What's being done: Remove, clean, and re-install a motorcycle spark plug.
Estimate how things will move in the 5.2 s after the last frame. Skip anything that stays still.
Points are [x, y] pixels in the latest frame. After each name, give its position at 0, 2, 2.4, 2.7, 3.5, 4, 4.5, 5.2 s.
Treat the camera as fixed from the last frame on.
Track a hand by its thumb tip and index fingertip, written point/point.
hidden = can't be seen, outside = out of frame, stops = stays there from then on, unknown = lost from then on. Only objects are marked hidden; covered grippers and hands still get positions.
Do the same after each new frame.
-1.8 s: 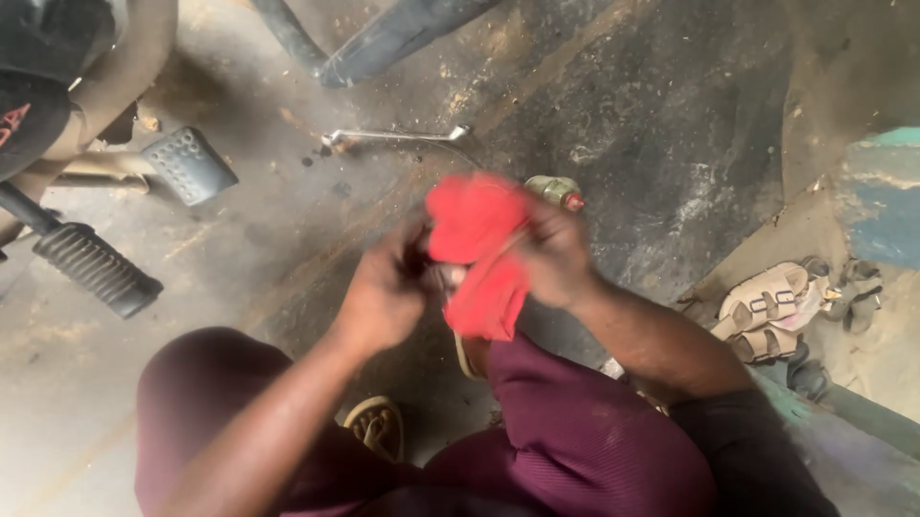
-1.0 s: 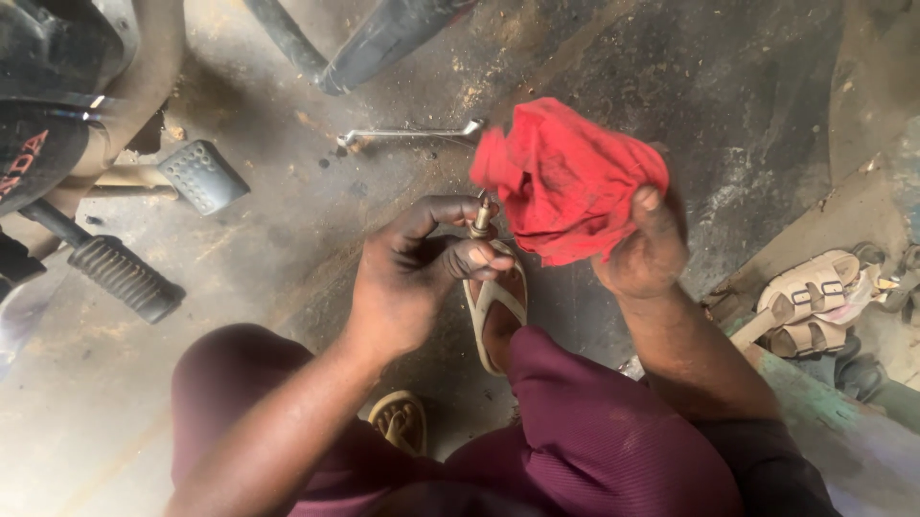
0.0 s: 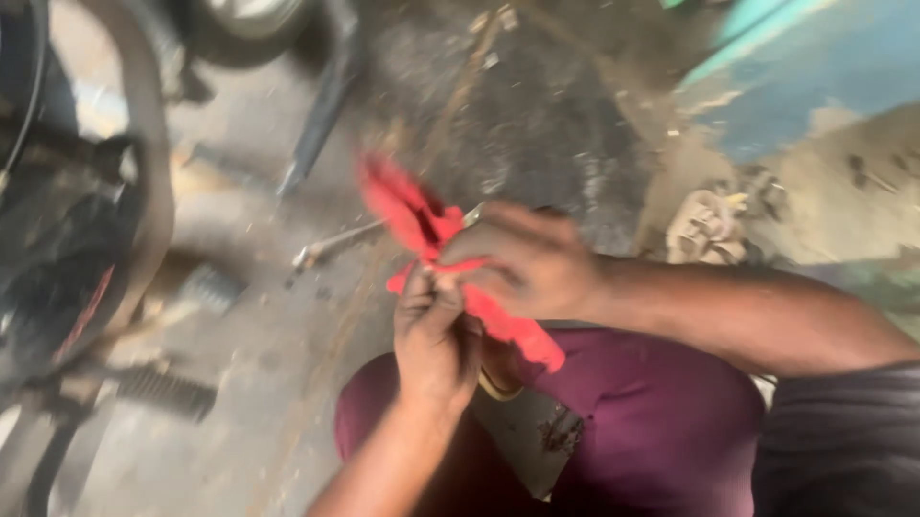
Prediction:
red cloth rag: [446, 258] hidden [407, 3] [414, 243] [276, 293] [263, 294] [254, 293] [256, 269]
spark plug: hidden hidden [401, 79] hidden hidden hidden hidden [181, 290]
red-handled pliers: hidden [469, 18] [483, 143] [485, 275] [206, 243] [135, 161] [228, 143] [341, 273]
right hand: [462, 256]/[456, 244] [502, 22]/[466, 4] [528, 151]/[468, 155] [511, 291]/[495, 296] [287, 260]/[173, 208] [195, 159]/[123, 134] [280, 156]/[228, 160] [398, 279]/[337, 282]

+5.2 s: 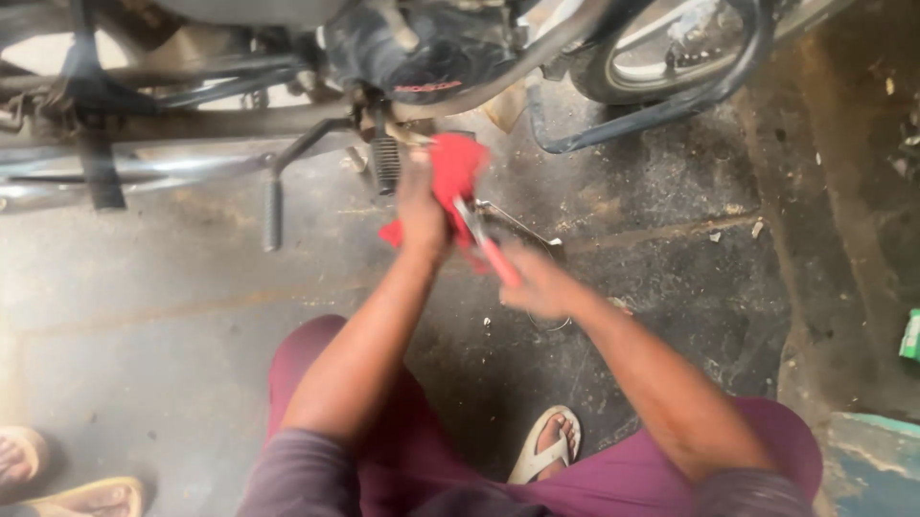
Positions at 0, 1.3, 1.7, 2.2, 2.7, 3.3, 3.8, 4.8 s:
red cloth rag: [453, 180] [495, 278] [491, 278] [490, 279] [484, 278] [498, 271] [503, 266] [492, 262]
spark plug: [413, 138] [497, 237] [505, 242] [505, 244] [502, 240] [500, 216] stops
red-handled pliers: [484, 241] [581, 247] [584, 252] [581, 255] [578, 258] [589, 223] [587, 223] [607, 228]
left hand: [408, 161]/[428, 149] [485, 243]/[505, 216] [494, 256]/[510, 221] [498, 262]/[511, 227] [493, 254]/[504, 225] [489, 223]/[510, 211] [492, 222]/[509, 210] [488, 218]/[500, 205]
right hand: [506, 289]/[475, 242] [581, 254]/[577, 229] [587, 261]/[581, 238] [586, 256]/[580, 241] [580, 258]/[581, 242] [602, 245]/[598, 214] [598, 247]/[599, 220] [606, 237]/[622, 226]

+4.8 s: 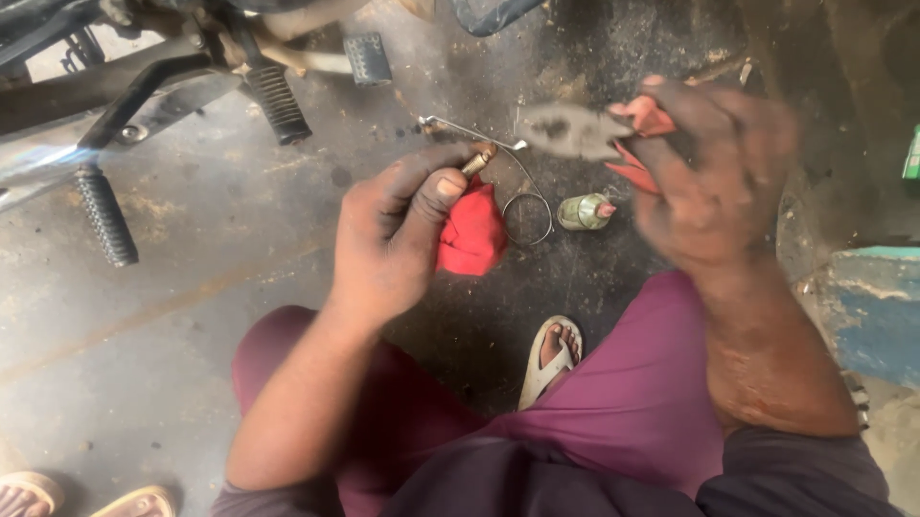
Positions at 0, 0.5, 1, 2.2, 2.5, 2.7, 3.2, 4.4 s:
red cloth rag: [470, 230] [448, 243] [458, 253] [474, 240] [476, 240] [477, 237] [474, 248] [478, 252]
spark plug: [474, 164] [478, 194] [486, 206] [484, 207] [484, 204] [483, 201] [483, 207] [487, 213]
red-handled pliers: [611, 139] [593, 179] [590, 201] [582, 207] stops
left hand: [450, 174]/[463, 148] [468, 198]/[472, 181] [480, 206]/[481, 201] [487, 218]/[483, 203] [484, 214]/[482, 198] [485, 211]/[483, 192] [487, 219]/[477, 204] [489, 228]/[488, 205]
right hand: [612, 151]/[631, 132] [627, 174]/[638, 160] [626, 174]/[635, 178] [647, 189]/[624, 191] [633, 193]/[630, 200] [636, 196]/[631, 195] [634, 193]/[632, 183] [626, 194]/[624, 185]

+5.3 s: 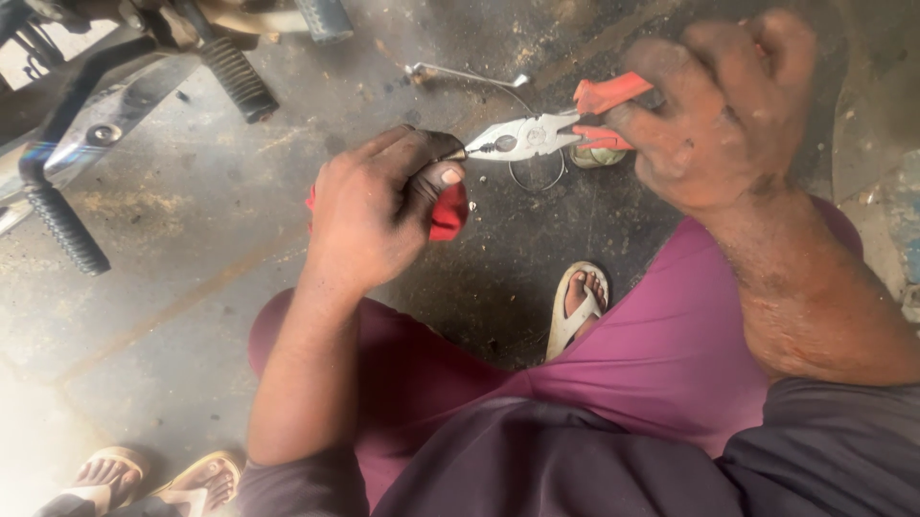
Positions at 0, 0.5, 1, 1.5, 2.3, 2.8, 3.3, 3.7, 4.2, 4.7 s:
red cloth rag: [447, 210] [456, 156] [469, 151] [465, 158] [517, 252] [450, 204] [468, 221] [468, 212] [499, 212] [454, 145]
spark plug: [454, 155] [418, 102] [423, 113] [419, 114] [456, 240] [421, 119] [428, 125] [423, 125] [489, 119] [492, 123]
red-handled pliers: [568, 129] [571, 69] [551, 79] [542, 82] [553, 59] [603, 68] [565, 103] [511, 129] [477, 168] [448, 202]
left hand: [461, 168]/[452, 147] [433, 135]/[426, 79] [437, 140]/[428, 95] [435, 144]/[429, 95] [486, 281]/[501, 219] [430, 167]/[421, 113] [395, 154]/[446, 116] [413, 159]/[435, 115] [484, 147]/[449, 62] [453, 112]/[444, 97]
right hand: [643, 102]/[618, 105] [605, 106]/[592, 68] [580, 113]/[573, 72] [583, 113]/[573, 74] [594, 112]/[574, 62] [583, 118]/[566, 80] [575, 131]/[553, 100] [550, 165]/[513, 122] [527, 129]/[477, 91] [477, 141]/[482, 105]

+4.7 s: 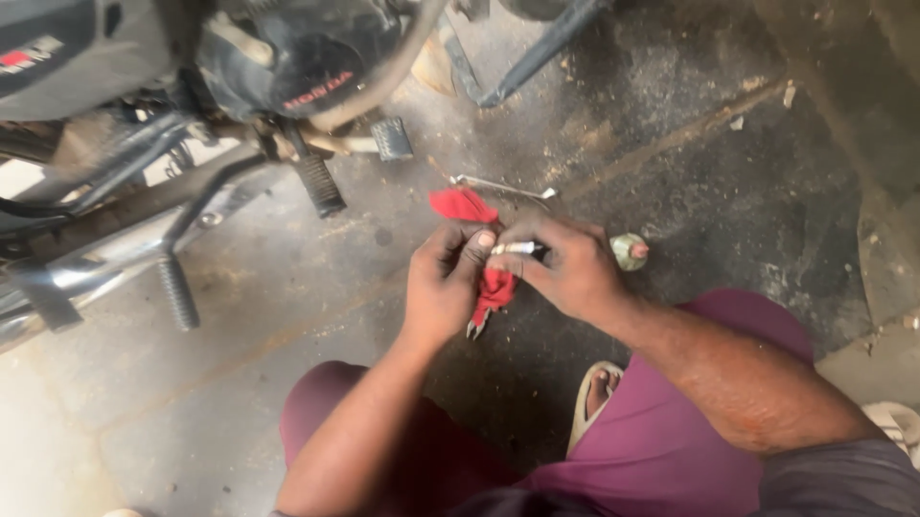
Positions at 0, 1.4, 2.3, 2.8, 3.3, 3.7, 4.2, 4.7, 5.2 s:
red cloth rag: [482, 258] [391, 270] stops
spark plug: [515, 248] hidden hidden hidden hidden hidden hidden hidden [501, 114]
kick-start lever: [181, 223] [240, 217] [257, 230] [244, 221] [228, 210] [352, 204] [210, 212] [283, 222] [205, 203]
left hand: [487, 238]/[483, 227] [252, 240]/[240, 235] [274, 250]/[269, 249] [358, 255]/[336, 245] [239, 243]/[234, 237] [350, 227]/[344, 229] [238, 251]/[230, 247] [299, 245]/[288, 244] [240, 222]/[217, 199]
right hand: [502, 259]/[508, 235] [428, 1]/outside outside outside outside outside outside outside [526, 118]/[474, 9]

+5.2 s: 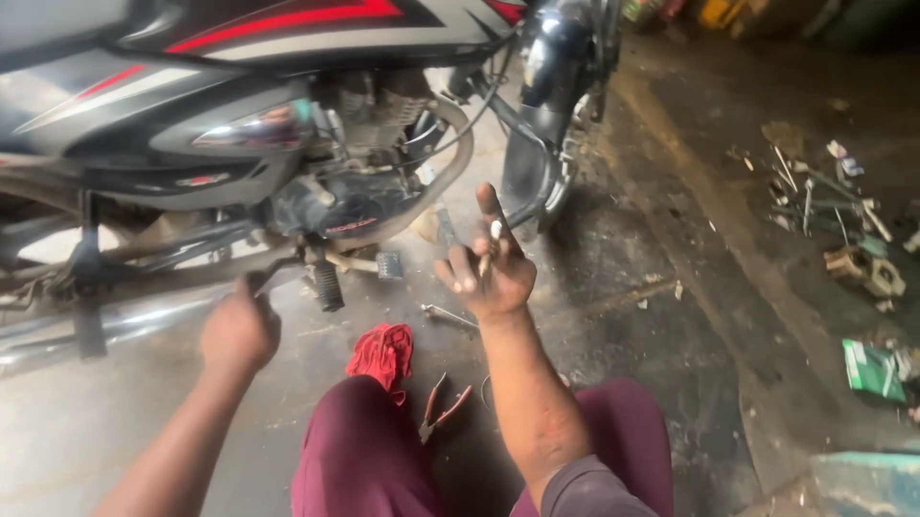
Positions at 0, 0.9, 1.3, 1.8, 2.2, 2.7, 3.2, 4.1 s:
kick-start lever: [266, 276] [244, 296] stops
left hand: [265, 300]/[249, 280] [149, 81]/[91, 43] [162, 79]/[84, 3] [157, 79]/[81, 3] [162, 58]/outside [148, 52]/outside [146, 57]/outside [415, 172]/[386, 126]
right hand: [504, 248]/[482, 191] [416, 91]/[413, 79] [411, 105]/[406, 92] [412, 103]/[413, 91] [409, 114]/[406, 97] [403, 105]/[393, 86] [407, 92]/[405, 83] [405, 115]/[400, 95]

